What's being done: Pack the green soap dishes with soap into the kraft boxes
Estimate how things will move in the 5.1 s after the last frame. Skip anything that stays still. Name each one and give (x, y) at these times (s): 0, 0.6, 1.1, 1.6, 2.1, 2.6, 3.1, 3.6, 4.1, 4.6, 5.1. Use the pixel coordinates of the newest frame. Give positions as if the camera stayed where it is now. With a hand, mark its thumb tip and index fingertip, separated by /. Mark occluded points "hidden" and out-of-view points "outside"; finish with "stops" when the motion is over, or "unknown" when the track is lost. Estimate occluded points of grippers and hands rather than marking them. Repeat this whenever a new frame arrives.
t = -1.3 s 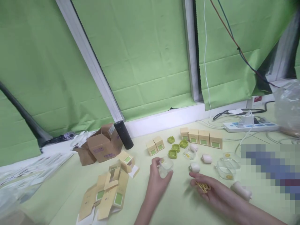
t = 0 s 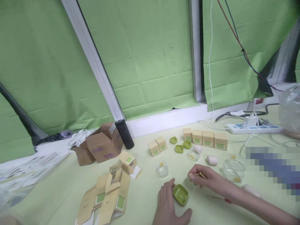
green soap dish: (180, 194) (176, 184) (188, 189) (190, 194) (190, 194) (190, 202) (196, 208) (196, 202) outside (175, 175) (166, 183)
bunch of yellow loops: (202, 184) (194, 181) stops
yellow loop: (191, 176) (190, 177) hidden hidden hidden (192, 199) (190, 207) (188, 215) (186, 223) (169, 178) (168, 181)
left hand: (184, 209)/(176, 181) (177, 189)/(173, 177) (190, 198)/(189, 187) (193, 201)/(192, 197) (190, 196)/(191, 198) (195, 206)/(183, 201) (189, 202)/(185, 200) (188, 198)/(193, 209) (177, 200)/(181, 223) (172, 182)/(173, 185) (160, 179)/(161, 186)
right hand: (189, 175)/(191, 180) (192, 179)/(189, 180) (195, 192)/(192, 195) (195, 194)/(196, 204) (194, 195)/(193, 204) (197, 215)/(188, 178) (201, 219)/(188, 197) (200, 215)/(189, 189) outside/(200, 222) (198, 202)/(194, 199) (199, 183)/(195, 186)

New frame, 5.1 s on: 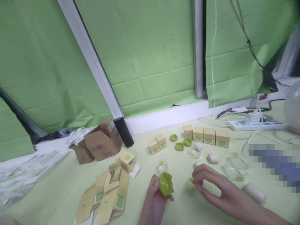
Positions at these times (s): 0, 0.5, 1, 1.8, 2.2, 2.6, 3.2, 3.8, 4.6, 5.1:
green soap dish: (165, 184) (151, 182) (166, 186) (182, 212) (186, 219) (185, 217) (184, 215) (184, 213) (183, 211) (198, 183)
pale pink soap bar: (198, 146) (198, 146) (195, 162) (187, 207) (192, 214) (192, 214) (194, 218) (184, 212) (183, 210) (190, 183)
left hand: (159, 179)/(161, 186) (147, 174)/(150, 168) (161, 179)/(167, 177) (182, 203)/(189, 198) (186, 206)/(190, 208) (185, 205)/(190, 208) (189, 218)/(191, 209) (189, 204)/(190, 208) (187, 201)/(190, 203) (167, 176)/(159, 163)
right hand: (200, 184)/(196, 187) (187, 137)/(187, 138) unknown

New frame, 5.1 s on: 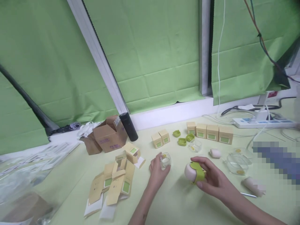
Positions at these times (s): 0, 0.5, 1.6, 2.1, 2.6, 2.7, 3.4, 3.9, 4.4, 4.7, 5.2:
clear plastic soap dish cover: (165, 161) (174, 181) (152, 166) (172, 186) (172, 186) (172, 186) hidden hidden hidden hidden hidden
green soap dish: (197, 172) (189, 175) (153, 160) (170, 178) (170, 178) (170, 178) (170, 158) hidden hidden hidden hidden
pale pink soap bar: (190, 173) (185, 181) hidden hidden hidden hidden hidden hidden hidden hidden hidden
kraft box with green label: (132, 152) (132, 152) (132, 152) (137, 151) (143, 150) (149, 148) (177, 189) (175, 182) (161, 177) stops
yellow loop: hidden (196, 173) (152, 158) (170, 174) (170, 174) (170, 174) (173, 154) hidden hidden hidden hidden
left hand: (169, 168)/(162, 156) (178, 196)/(171, 171) (158, 171)/(157, 159) (144, 147)/(140, 144) (149, 144)/(141, 137) (152, 147)/(144, 140) (180, 191)/(166, 171) (175, 176)/(170, 167) (161, 170)/(162, 163) (163, 170)/(165, 164) (162, 171)/(166, 165)
right hand: (195, 179)/(191, 163) (190, 182)/(185, 166) (199, 179)/(191, 171) unknown

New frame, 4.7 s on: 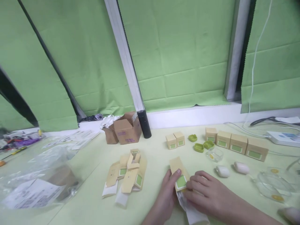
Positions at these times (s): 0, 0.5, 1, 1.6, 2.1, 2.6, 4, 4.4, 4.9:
kraft box with green label: (180, 177) (179, 177) (179, 178) (180, 181) (184, 176) (183, 177) (168, 144) stops
kraft box with green label: (135, 159) (135, 159) (135, 159) (135, 159) (135, 159) (135, 159) (139, 150) (166, 134) (185, 160)
yellow loop: (209, 192) (209, 192) (209, 192) (209, 192) (209, 192) (209, 192) (209, 192) (209, 192) (224, 174)
left hand: (179, 171)/(181, 165) (179, 171)/(182, 167) (177, 170)/(182, 167) (181, 172)/(183, 168) (188, 183)/(181, 168) (188, 189)/(176, 171) (137, 154)/(134, 154) (149, 140)/(148, 139) (180, 158)/(177, 146)
right hand: (190, 194)/(184, 197) (195, 213)/(177, 204) (190, 210)/(178, 200) (191, 193)/(183, 190) (189, 180)/(185, 161) (181, 165)/(178, 167) (258, 217)/outside (250, 197)/(239, 194) (218, 195)/(213, 198)

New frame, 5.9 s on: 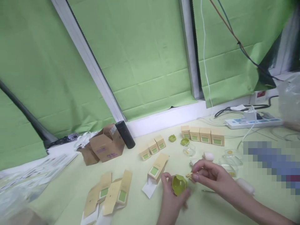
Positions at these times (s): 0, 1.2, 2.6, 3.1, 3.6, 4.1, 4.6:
green soap dish: (179, 184) (192, 185) (197, 202) (192, 201) (183, 188) (183, 197) (184, 199)
white soap bar: (194, 163) (194, 163) (194, 163) (194, 163) (194, 161) (184, 195) (186, 198)
yellow loop: (189, 176) hidden hidden hidden (182, 188) hidden hidden
left hand: (189, 188)/(176, 179) (188, 189)/(191, 182) (192, 197)/(190, 195) (182, 191)/(191, 189) (175, 174)/(184, 181) (179, 180)/(189, 181) (181, 184)/(189, 185)
right hand: (192, 176)/(193, 176) (192, 183)/(193, 189) (197, 206)/(184, 192) (200, 214)/(180, 195) (195, 166)/(190, 162) (188, 199)/(174, 188) (190, 198)/(174, 190)

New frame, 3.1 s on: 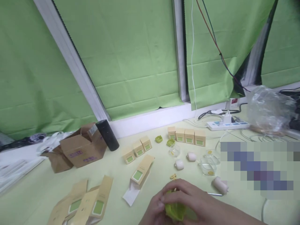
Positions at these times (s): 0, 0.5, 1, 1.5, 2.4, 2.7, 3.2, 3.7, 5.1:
green soap dish: (174, 208) (165, 194) (163, 204) (164, 206) (164, 207) (165, 211) (164, 198) (165, 200) (207, 162)
white soap bar: (179, 164) (177, 164) (166, 202) (168, 205) (168, 203) (169, 204) (163, 195) (165, 197) hidden
left hand: (165, 201)/(174, 196) (158, 180)/(168, 186) (162, 186)/(173, 186) (164, 191)/(172, 190) (164, 197)/(170, 197) (162, 193)/(174, 196) (161, 190)/(168, 191) (164, 203)/(174, 193) (133, 168)/(124, 163)
right hand: (182, 224)/(163, 206) (178, 170)/(174, 165) (170, 207)/(157, 196) (172, 206)/(156, 199) (170, 210)/(156, 200) (171, 214)/(153, 203) (171, 198)/(162, 180) (173, 214)/(162, 189) (217, 169)/(198, 162)

